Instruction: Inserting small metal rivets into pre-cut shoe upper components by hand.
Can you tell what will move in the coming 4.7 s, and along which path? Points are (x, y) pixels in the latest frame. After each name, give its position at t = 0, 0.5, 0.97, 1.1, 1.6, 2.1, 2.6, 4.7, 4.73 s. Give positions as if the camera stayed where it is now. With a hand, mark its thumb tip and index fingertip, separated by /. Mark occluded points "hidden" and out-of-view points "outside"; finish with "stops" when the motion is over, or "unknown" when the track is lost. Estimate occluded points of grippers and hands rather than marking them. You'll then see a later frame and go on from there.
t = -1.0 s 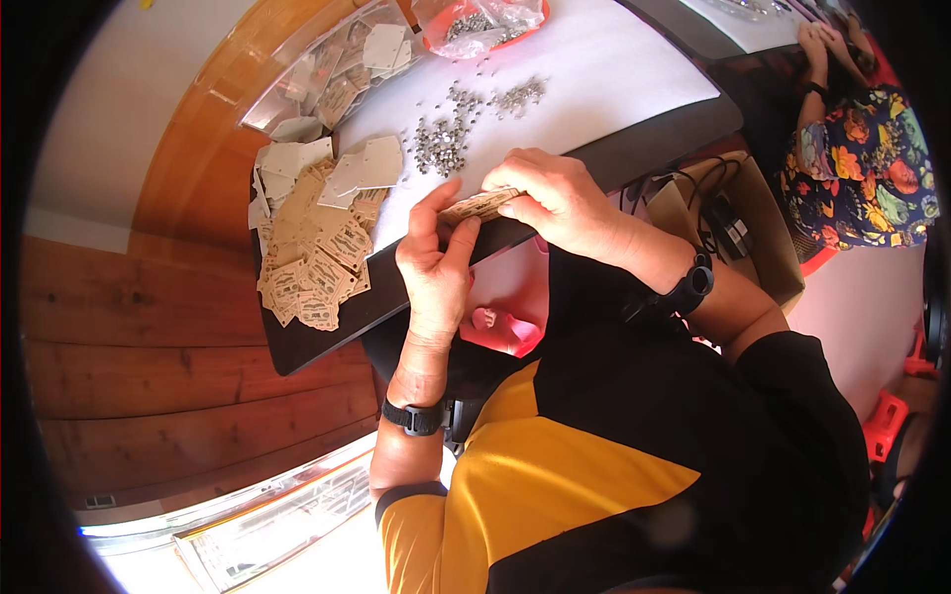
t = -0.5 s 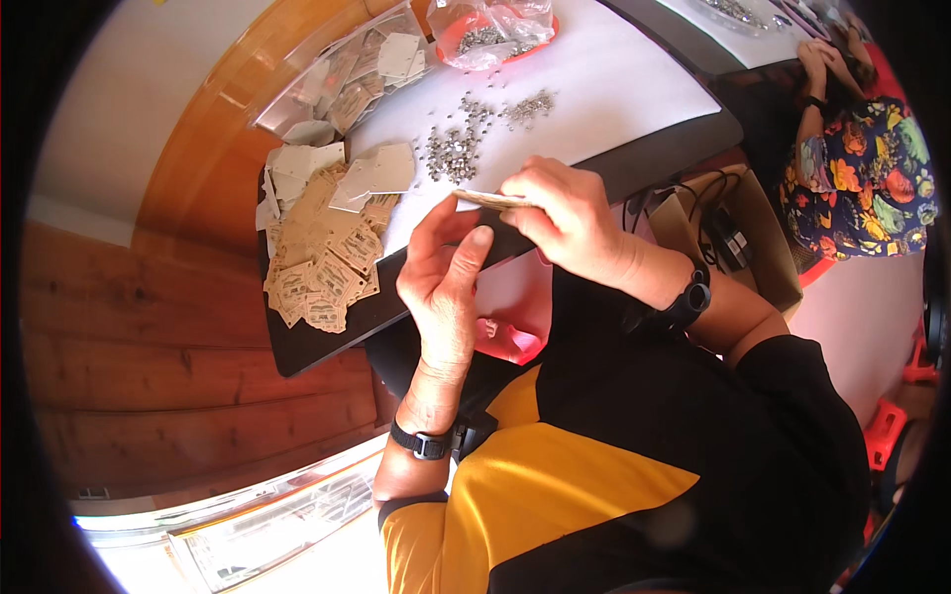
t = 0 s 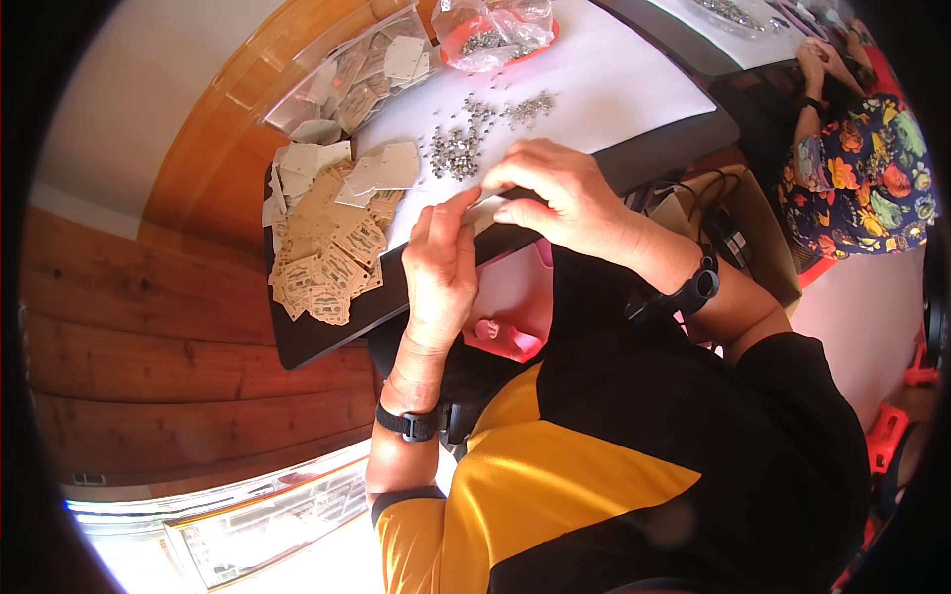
small stack of cream and tan punched cards: (484, 212) (481, 222) (486, 220) (481, 222) (483, 219) (490, 222) (484, 235) stops
left hand: (463, 228)/(470, 192) (473, 239)/(458, 189) (455, 246)/(455, 210) (457, 244)/(462, 220) (474, 230)/(473, 206) (482, 233)/(481, 207) (479, 233)/(480, 208) (471, 232)/(470, 221) (471, 232)/(470, 221)
right hand: (507, 200)/(501, 181) (506, 209)/(510, 199) (509, 213)/(513, 201) (503, 210)/(507, 200) (505, 209)/(511, 197) (506, 214)/(513, 205) (501, 218)/(503, 209) (527, 121)/(529, 122) (528, 122)/(529, 123)

